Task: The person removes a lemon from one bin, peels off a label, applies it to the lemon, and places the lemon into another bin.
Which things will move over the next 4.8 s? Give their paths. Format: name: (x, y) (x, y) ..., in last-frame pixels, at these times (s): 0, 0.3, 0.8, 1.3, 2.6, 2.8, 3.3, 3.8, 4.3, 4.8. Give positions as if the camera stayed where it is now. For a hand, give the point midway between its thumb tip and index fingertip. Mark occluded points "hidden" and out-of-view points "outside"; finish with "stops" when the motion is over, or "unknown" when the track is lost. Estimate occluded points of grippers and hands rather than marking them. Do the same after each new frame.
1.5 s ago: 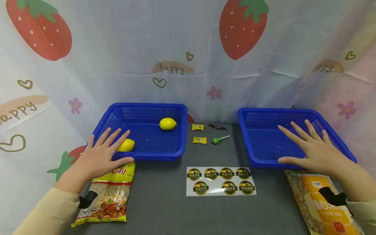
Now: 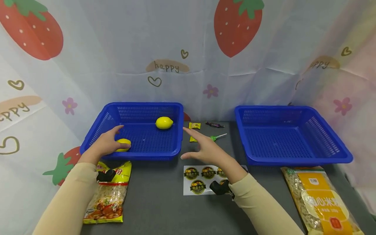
yellow lemon: (122, 145) (122, 145) (123, 142) (122, 133) (178, 149) (185, 152) (202, 153) (210, 155) (209, 152) (208, 151)
left hand: (130, 134) (129, 140) (127, 140) (129, 131) (179, 144) (184, 147) (196, 149) (204, 151) (202, 148) (202, 146)
right hand: (181, 140) (173, 147) (173, 145) (173, 145) (180, 146) (185, 149) (201, 151) (209, 151) (207, 149) (207, 146)

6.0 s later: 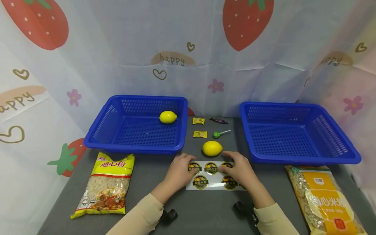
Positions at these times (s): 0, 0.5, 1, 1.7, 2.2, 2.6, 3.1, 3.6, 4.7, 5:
yellow lemon: (212, 148) (212, 148) (212, 148) (212, 148) (212, 148) (212, 148) (212, 149) (212, 148) (209, 161) (209, 162)
round black and gold sticker: (194, 168) (194, 168) (194, 170) (199, 171) (202, 169) (200, 169) (200, 168) (201, 168) (202, 164) (202, 164)
right hand: (216, 157) (213, 163) (208, 165) (210, 163) (210, 164) (207, 164) (207, 146) (204, 146) (206, 152) (205, 153)

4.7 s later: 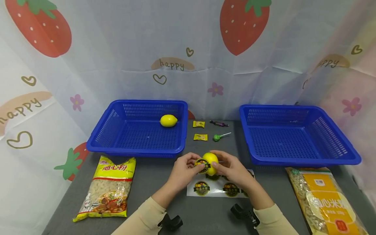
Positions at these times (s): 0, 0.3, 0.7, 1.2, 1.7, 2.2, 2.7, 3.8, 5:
round black and gold sticker: (202, 166) (202, 166) (202, 167) (202, 166) (203, 166) (206, 166) stops

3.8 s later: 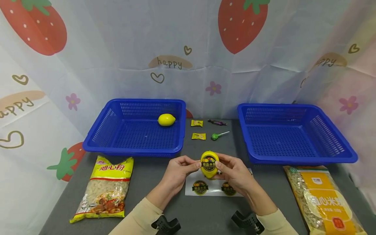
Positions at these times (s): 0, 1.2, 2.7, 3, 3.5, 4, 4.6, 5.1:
yellow lemon: (209, 164) (208, 165) (212, 165) (214, 165) (217, 166) (222, 162) (239, 148) (256, 143)
round black and gold sticker: (209, 163) (207, 165) (212, 164) (214, 164) (218, 164) (223, 159) (240, 145) (257, 139)
left hand: (197, 160) (202, 159) (206, 158) (208, 159) (211, 159) (217, 155) (234, 143) (249, 139)
right hand: (209, 155) (207, 154) (265, 136) (290, 133) (327, 136) (330, 142) (329, 146) (329, 147)

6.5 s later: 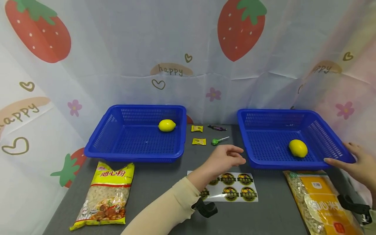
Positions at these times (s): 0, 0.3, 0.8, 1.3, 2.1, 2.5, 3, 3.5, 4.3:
left hand: (239, 154) (224, 150) (192, 138) (170, 124) (163, 113) (166, 120) (166, 123) (169, 122) (166, 119)
right hand: (325, 147) (314, 142) (280, 139) (236, 137) (184, 144) (178, 147) stops

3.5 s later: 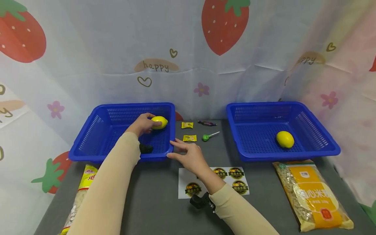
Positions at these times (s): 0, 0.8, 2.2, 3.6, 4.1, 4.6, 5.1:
yellow lemon: (159, 123) (154, 121) (198, 148) (201, 151) stops
left hand: (158, 120) (154, 117) (192, 143) (194, 146) (193, 147) (190, 159) (186, 167)
right hand: (168, 145) (168, 145) (198, 146) (199, 147) (199, 147) (208, 156) (208, 167)

